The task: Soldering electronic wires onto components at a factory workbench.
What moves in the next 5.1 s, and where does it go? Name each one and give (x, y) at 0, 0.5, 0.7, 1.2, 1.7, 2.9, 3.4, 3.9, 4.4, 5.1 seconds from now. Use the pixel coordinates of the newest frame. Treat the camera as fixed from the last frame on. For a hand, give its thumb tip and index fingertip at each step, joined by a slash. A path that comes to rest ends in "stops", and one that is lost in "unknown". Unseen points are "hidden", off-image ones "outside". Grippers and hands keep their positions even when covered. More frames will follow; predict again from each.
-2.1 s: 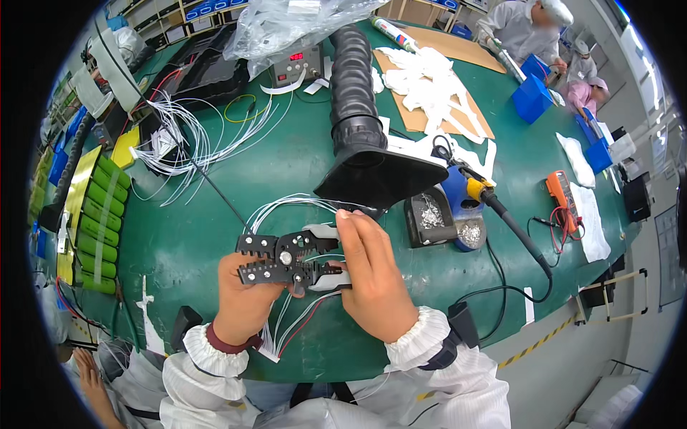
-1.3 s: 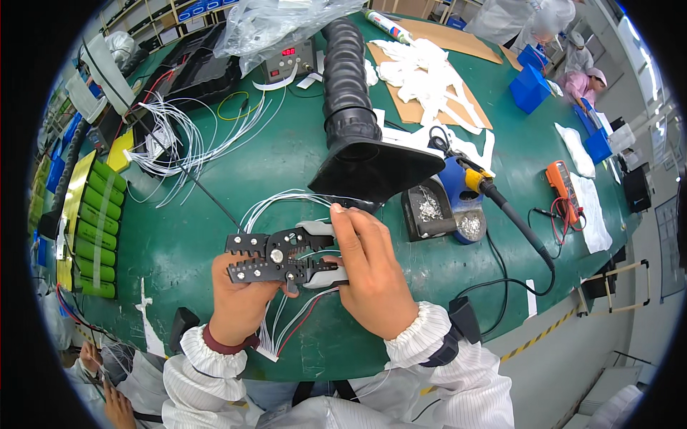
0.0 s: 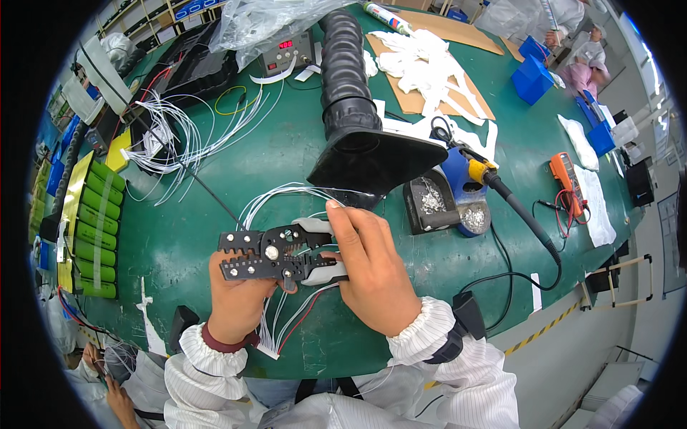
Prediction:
black and grey wire stripper: (294, 254) (292, 259) (293, 261) (297, 258) (299, 259) (300, 262) (299, 262) (417, 214) (394, 214) (317, 261)
left hand: (273, 262)/(281, 263) (273, 280)/(283, 259) (272, 278)/(279, 253) (280, 273)/(290, 255) (280, 282)/(281, 244) (286, 266)/(282, 248) (284, 263)/(282, 253) (274, 259)/(276, 268) (285, 256)/(285, 260) (296, 272)/(301, 262)
right hand: (337, 255)/(331, 203) (338, 253)/(335, 204) (344, 251)/(340, 207) (349, 256)/(339, 207) (346, 252)/(348, 198) (346, 244)/(349, 196) (353, 256)/(347, 226) (378, 229)/(396, 216) (352, 247)/(369, 220) (357, 261)/(345, 199)

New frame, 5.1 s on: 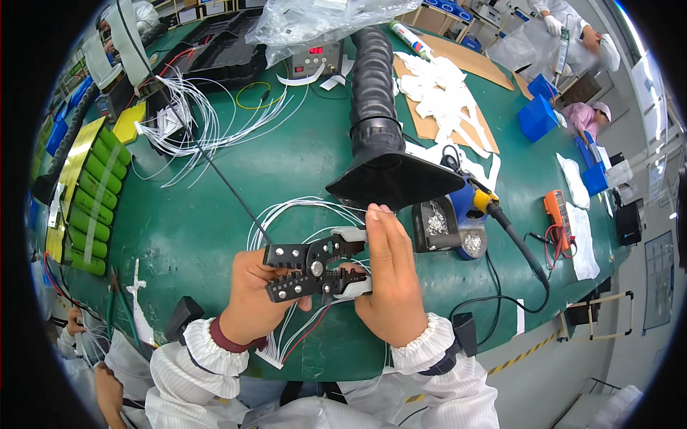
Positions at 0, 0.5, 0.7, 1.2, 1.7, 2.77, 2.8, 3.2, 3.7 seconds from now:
black and grey wire stripper: (331, 267) (315, 271) (314, 271) (314, 271) (311, 271) (313, 274) (313, 274) (314, 277) (321, 272)
left hand: (310, 275)/(316, 266) (304, 278)/(299, 259) (302, 277)/(299, 259) (305, 279)/(303, 262) (305, 280)/(304, 261) (299, 280)/(294, 258) (300, 280)/(295, 258) (299, 278)/(296, 263) (304, 293)/(306, 264)
right hand: (365, 271)/(369, 211) (352, 269)/(361, 216) (354, 269)/(361, 216) (350, 268)/(358, 217) (349, 268)/(358, 218) (358, 275)/(357, 221) (359, 276)/(357, 222) (363, 278)/(357, 238) (362, 276)/(363, 240)

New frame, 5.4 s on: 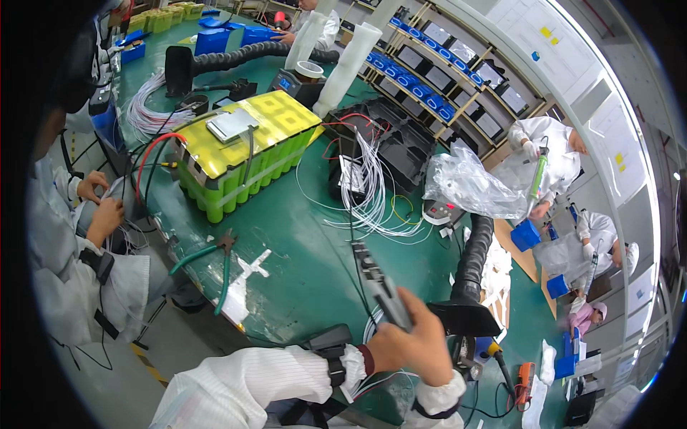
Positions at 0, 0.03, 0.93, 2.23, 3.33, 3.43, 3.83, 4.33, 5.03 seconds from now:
black and grey wire stripper: (381, 292) (360, 286) (304, 264) stops
long black cable: (352, 236) (346, 225) (362, 243) (363, 239) hidden hidden (371, 254) (380, 248) (381, 264)
soldering iron: (502, 363) (502, 363) (502, 363) (502, 363) (502, 363) (502, 363) (501, 363) (476, 382) (457, 377)
left hand: (415, 347)/(408, 347) (416, 347)/(410, 347) (418, 343)/(412, 346) (429, 345)/(428, 337) (423, 357)/(419, 353) (416, 356)/(413, 353) (408, 358)/(408, 358) (409, 351)/(412, 349) (409, 347)/(413, 346)
right hand: (381, 325)/(398, 288) (363, 322)/(383, 286) (424, 346)/(427, 336) (430, 345)/(427, 347) (474, 356)/(470, 351) (476, 369)/(477, 358) (497, 359)/(500, 353) (466, 397)/(474, 383) (469, 388)/(454, 379)

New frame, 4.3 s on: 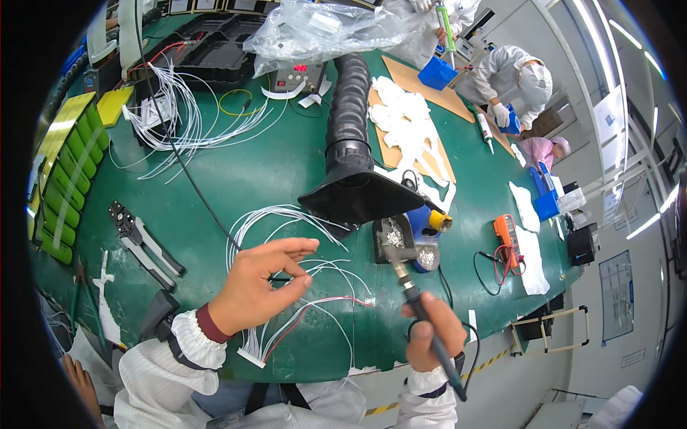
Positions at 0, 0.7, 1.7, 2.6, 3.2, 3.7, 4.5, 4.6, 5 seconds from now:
long black cable: (186, 172) (195, 190) (183, 199) (189, 199) (189, 199) (188, 200) (185, 192) stops
soldering iron: (415, 300) (382, 301) (379, 299) (382, 300) (383, 300) (381, 300) (422, 284) (430, 273) (463, 244)
right hand: (416, 321)/(422, 293) (414, 309)/(391, 295) (417, 307)/(392, 297) (421, 307)/(396, 300) (421, 308)/(402, 296) (418, 309)/(401, 296) (436, 284)/(428, 272) (450, 281)/(441, 269) (480, 244)/(468, 240)

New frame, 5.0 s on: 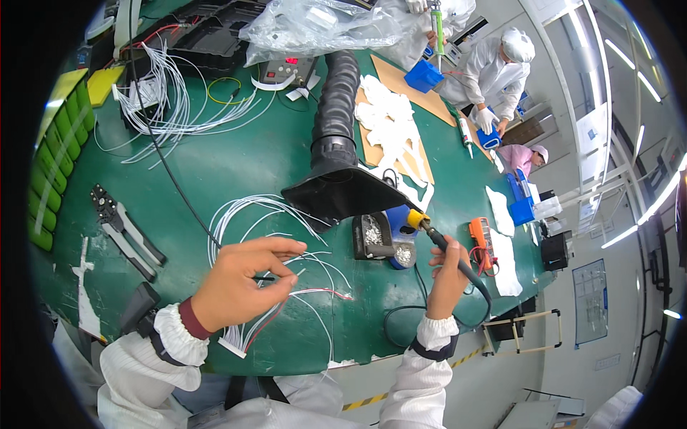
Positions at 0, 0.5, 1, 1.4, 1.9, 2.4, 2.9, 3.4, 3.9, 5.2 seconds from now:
long black cable: (171, 175) (187, 181) (177, 183) (171, 183) (133, 167) (165, 177) (169, 182) (172, 179) (157, 180) (167, 185)
soldering iron: (441, 242) (430, 231) (430, 231) (430, 231) (430, 231) (430, 231) (430, 231) (430, 231) (430, 231) (370, 308)
white wire harness with connector and red wire: (277, 275) (277, 275) (277, 275) (258, 262) (281, 264) (292, 266) (287, 264) (293, 264) (287, 264) (260, 256)
left hand: (289, 283)/(289, 278) (295, 339)/(288, 335) (296, 332)/(289, 328) (296, 329)/(293, 324) (261, 244)/(263, 240) (273, 269)/(279, 264) (276, 272)/(281, 266) (280, 279)/(284, 269) (272, 279)/(276, 278) (285, 278)/(284, 274)
right hand: (457, 243)/(445, 239) (363, 259)/(358, 247) (306, 235)/(304, 227) (298, 240)/(299, 235) (303, 248)/(306, 242) (297, 279)/(303, 267) (299, 280)/(304, 267) (298, 276)/(304, 269) (349, 267)/(359, 243) (395, 330)/(385, 308)

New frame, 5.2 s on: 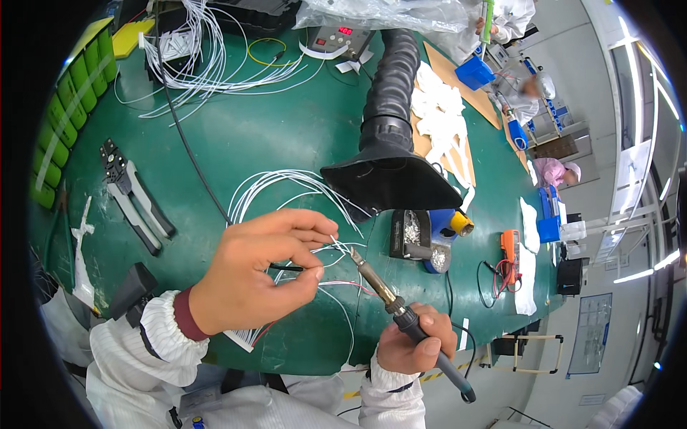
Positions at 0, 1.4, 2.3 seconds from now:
soldering iron: (406, 319) (399, 319) (438, 286)
right hand: (428, 346)/(418, 319) (431, 348)/(420, 315) (447, 286)/(449, 273)

